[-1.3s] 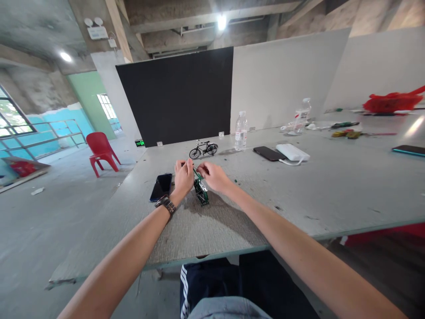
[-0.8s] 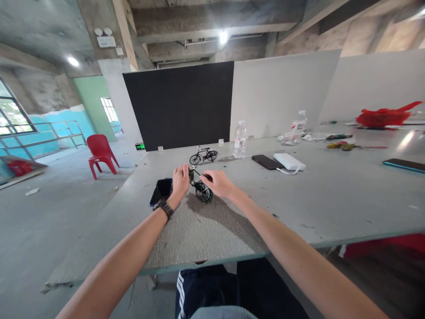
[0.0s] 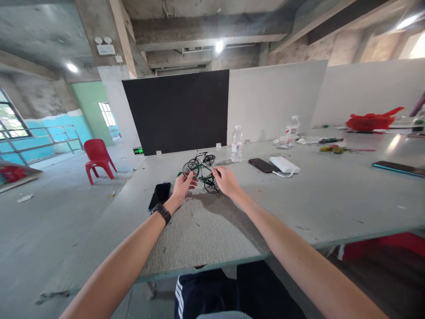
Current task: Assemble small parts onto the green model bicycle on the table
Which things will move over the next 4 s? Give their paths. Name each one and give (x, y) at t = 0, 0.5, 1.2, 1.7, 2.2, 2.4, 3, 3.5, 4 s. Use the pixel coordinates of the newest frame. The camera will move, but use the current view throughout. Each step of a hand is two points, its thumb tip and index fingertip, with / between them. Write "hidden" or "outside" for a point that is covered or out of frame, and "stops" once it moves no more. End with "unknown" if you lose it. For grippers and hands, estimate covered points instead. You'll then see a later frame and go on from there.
green model bicycle: (202, 176) (201, 178) (200, 177) (221, 168) (223, 172) (223, 172) (227, 173) (223, 173) (221, 171)
right hand: (213, 169)/(212, 176) (212, 169)/(210, 176) (212, 169)/(210, 176) (230, 162)/(227, 163) (231, 164)/(230, 164) (233, 161)/(232, 160) (245, 164)/(246, 167) (236, 170)/(241, 177) (233, 172)/(234, 169)

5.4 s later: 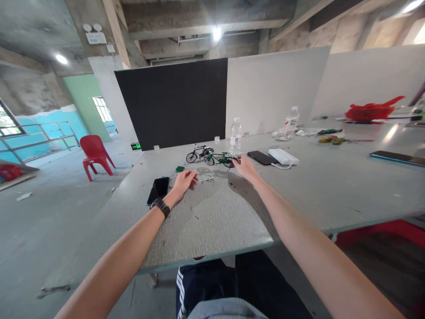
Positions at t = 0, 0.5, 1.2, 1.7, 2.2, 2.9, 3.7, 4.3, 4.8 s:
left hand: (197, 171)/(196, 177) (198, 171)/(197, 177) (198, 171)/(197, 178) (198, 171)/(197, 178) (198, 171)/(198, 178) (208, 186)/(212, 181) (200, 181)/(202, 181) (198, 178)/(200, 179) (197, 177)/(198, 177)
right hand: (233, 160)/(234, 159) (234, 161)/(236, 160) (240, 160)/(239, 159) (242, 160)/(241, 158) (242, 152)/(243, 154) (243, 169)/(245, 171) (206, 183)/(208, 185) (207, 176)/(209, 177) (205, 182)/(208, 184)

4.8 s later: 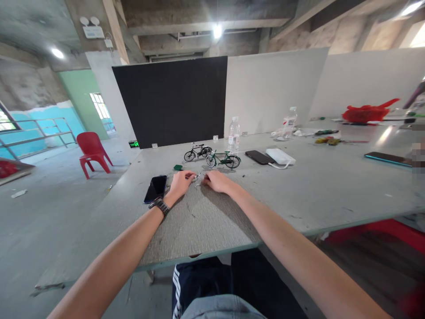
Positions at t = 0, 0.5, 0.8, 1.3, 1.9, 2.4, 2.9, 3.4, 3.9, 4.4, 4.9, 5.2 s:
left hand: (195, 175)/(196, 175) (196, 173)/(196, 173) (198, 173)/(194, 173) (200, 176)/(200, 173) (202, 177)/(200, 172) (198, 170)/(199, 170) (198, 169)/(198, 170) (197, 169)/(199, 169) (198, 170)/(199, 171) (201, 176)/(201, 177) (201, 180)/(204, 182) (200, 176)/(202, 178)
right hand: (203, 181)/(206, 183) (204, 175)/(202, 177) (204, 173)/(200, 175) (202, 170)/(201, 175) (200, 173)/(201, 176) (202, 170)/(202, 172) (202, 170)/(201, 171) (202, 170)/(202, 173) (202, 171)/(204, 174) (204, 170)/(203, 173) (201, 171)/(202, 175) (209, 164)/(213, 161)

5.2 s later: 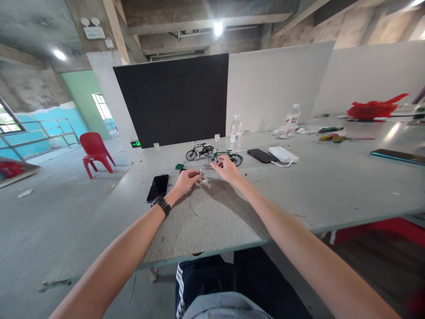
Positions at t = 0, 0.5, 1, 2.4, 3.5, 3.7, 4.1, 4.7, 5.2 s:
small silver bicycle part: (203, 176) (201, 174) (201, 175) (203, 169) (191, 168) stops
small dark-handled screwdriver: (183, 170) (183, 170) (183, 170) (183, 170) (207, 169) (210, 168) (209, 172) stops
left hand: (202, 175)/(204, 177) (202, 175)/(203, 178) (202, 175)/(203, 178) (203, 173)/(205, 173) (191, 166)/(193, 168) (192, 167)/(195, 168) stops
right hand: (210, 163)/(215, 160) (230, 161)/(227, 164) (252, 164)/(252, 164) (195, 171)/(197, 172) (208, 174)/(206, 173) (210, 171)/(209, 168) (209, 174)/(206, 176) stops

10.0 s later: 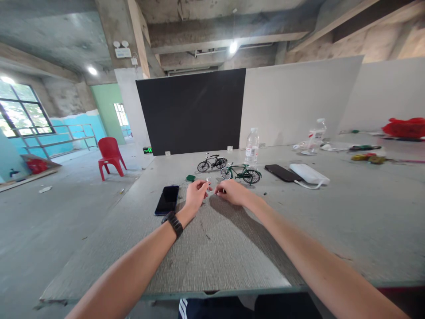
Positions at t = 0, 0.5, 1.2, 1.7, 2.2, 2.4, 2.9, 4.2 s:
small dark-handled screwdriver: (222, 191) (220, 190) (219, 183) stops
right hand: (219, 194)/(215, 195) (216, 193)/(215, 194) (214, 182)/(211, 183) (214, 182)/(211, 183) (214, 182)/(210, 184) (215, 182)/(209, 184) (217, 181)/(211, 183) (218, 181)/(215, 184)

